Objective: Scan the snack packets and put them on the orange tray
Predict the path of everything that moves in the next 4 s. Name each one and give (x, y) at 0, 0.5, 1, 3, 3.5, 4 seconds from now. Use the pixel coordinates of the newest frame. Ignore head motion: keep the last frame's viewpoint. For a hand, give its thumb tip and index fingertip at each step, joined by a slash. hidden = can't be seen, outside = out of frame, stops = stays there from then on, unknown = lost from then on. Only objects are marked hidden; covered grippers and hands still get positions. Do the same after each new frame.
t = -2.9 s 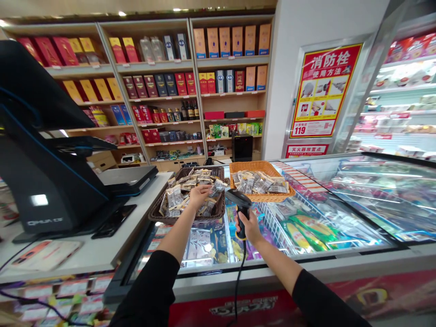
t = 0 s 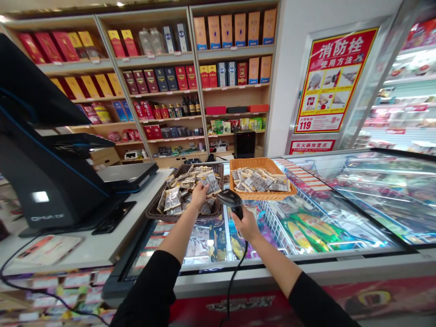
black and yellow barcode scanner: (234, 206) (269, 197) (262, 197) (256, 199) (275, 196) hidden
small clear snack packet: (211, 183) (228, 174) (239, 176) hidden hidden hidden
small clear snack packet: hidden hidden hidden (201, 184) (240, 172) (248, 170)
left hand: (211, 184)/(211, 183) (229, 176)/(228, 175) (233, 177)/(234, 174) (209, 184)/(204, 181) (251, 174)/(249, 175) (250, 169)/(245, 164)
right hand: (231, 213)/(232, 211) (267, 198)/(264, 202) (259, 198)/(256, 203) (253, 203)/(254, 206) (272, 197)/(267, 202) unknown

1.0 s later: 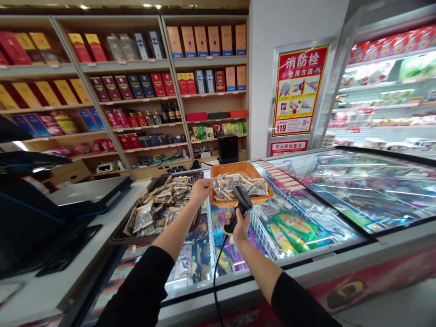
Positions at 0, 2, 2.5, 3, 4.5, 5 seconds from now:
black and yellow barcode scanner: (240, 205) (234, 209) (253, 203) hidden (220, 219) (245, 205)
small clear snack packet: hidden (177, 198) (220, 180) (228, 177) hidden hidden
small clear snack packet: hidden hidden hidden hidden (181, 202) (220, 185)
left hand: (212, 187)/(213, 183) (185, 198)/(181, 194) (231, 181)/(230, 182) (230, 176)/(225, 172) (178, 195)/(176, 195) (216, 185)/(215, 178)
right hand: (237, 208)/(236, 212) (231, 213)/(233, 216) (250, 205)/(247, 210) unknown

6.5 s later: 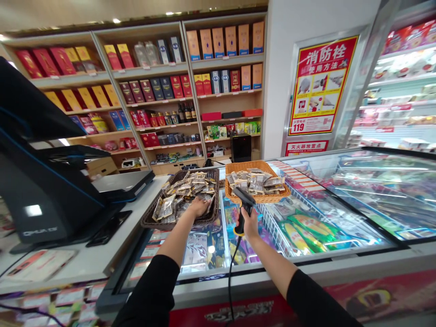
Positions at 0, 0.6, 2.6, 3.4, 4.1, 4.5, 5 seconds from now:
black and yellow barcode scanner: (244, 204) (230, 210) (242, 205) (234, 206) (226, 210) (225, 212) (266, 201)
small clear snack packet: (205, 200) (201, 190) hidden hidden hidden hidden hidden
small clear snack packet: hidden hidden hidden (202, 194) (200, 190) (201, 190) (219, 176)
left hand: (210, 202)/(207, 208) (201, 190)/(198, 189) (207, 201)/(207, 202) (208, 198)/(195, 185) (205, 190)/(199, 190) (204, 189)/(200, 190) (221, 176)/(217, 176)
right hand: (241, 207)/(243, 210) (227, 218)/(229, 219) (239, 207)/(240, 209) (231, 211)/(234, 212) (224, 220)/(225, 216) (223, 221)/(224, 218) (261, 202)/(262, 207)

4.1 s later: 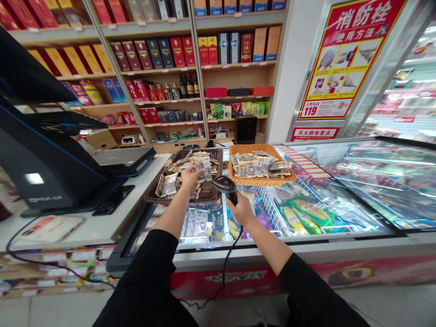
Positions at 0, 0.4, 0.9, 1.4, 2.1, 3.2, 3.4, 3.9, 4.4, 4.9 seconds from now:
black and yellow barcode scanner: (228, 190) (227, 191) (270, 184) (264, 182) (248, 187) (234, 187) (237, 186) (258, 184) (243, 186) (237, 187)
small clear snack packet: (203, 169) (204, 169) (223, 156) (244, 163) hidden hidden hidden hidden hidden hidden
small clear snack packet: hidden hidden hidden hidden (176, 182) (212, 167) (211, 168) (237, 162) hidden hidden
small clear snack packet: hidden hidden hidden hidden hidden hidden hidden hidden (181, 185) (209, 165)
left hand: (208, 169)/(202, 169) (207, 168)/(202, 169) (225, 156)/(221, 156) (246, 162)/(243, 159) (182, 183)/(173, 181) (212, 168)/(210, 167) (212, 169)/(210, 167) (231, 164)/(230, 159) (182, 189)/(173, 186) (208, 163)/(206, 162)
right hand: (227, 199)/(228, 196) (225, 200)/(227, 197) (265, 184)/(265, 189) (261, 183)/(260, 187) (244, 191)/(246, 193) (231, 196)/(232, 195) (235, 194)/(237, 195) (254, 186)/(254, 192) (239, 189)/(240, 193) (233, 195)/(234, 196)

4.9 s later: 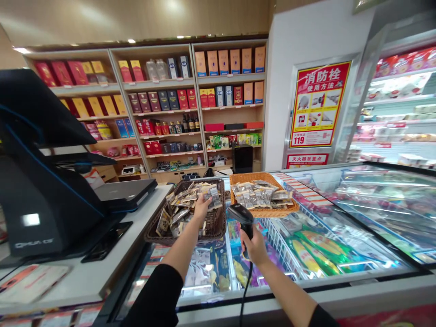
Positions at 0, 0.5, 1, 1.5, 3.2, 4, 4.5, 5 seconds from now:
black and yellow barcode scanner: (244, 221) (235, 224) (244, 222) (271, 215) (239, 225) (259, 216) (274, 213) (255, 215)
small clear snack packet: (213, 197) (215, 199) (214, 200) (246, 187) hidden hidden hidden hidden
small clear snack packet: hidden hidden hidden hidden hidden (212, 195) (254, 185) hidden
left hand: (213, 195)/(211, 194) (216, 198)/(213, 194) (213, 198)/(212, 194) (246, 187)/(243, 182) unknown
right hand: (240, 230)/(241, 231) (233, 236)/(234, 231) (242, 228)/(243, 230) (267, 215)/(267, 222) (235, 230)/(238, 232) (255, 220)/(256, 224) (272, 215)/(269, 221) (252, 216)/(252, 222)

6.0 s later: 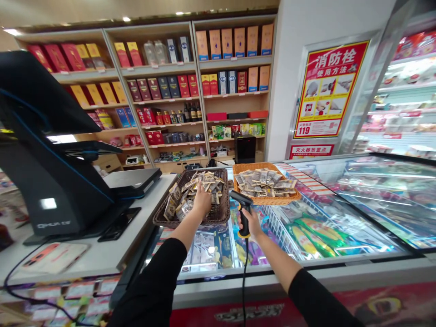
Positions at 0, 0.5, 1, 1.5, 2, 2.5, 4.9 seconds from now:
black and yellow barcode scanner: (243, 207) (244, 207) (237, 208) (242, 207) (279, 197) hidden (256, 201)
small clear snack packet: (206, 188) (216, 193) (216, 192) (215, 191) (252, 179) hidden hidden
left hand: (214, 205)/(215, 195) (212, 192)/(212, 195) unknown
right hand: (242, 208)/(243, 211) (242, 208)/(243, 211) (235, 214)/(237, 217) (240, 212)/(241, 214) (277, 200)/(271, 201) unknown

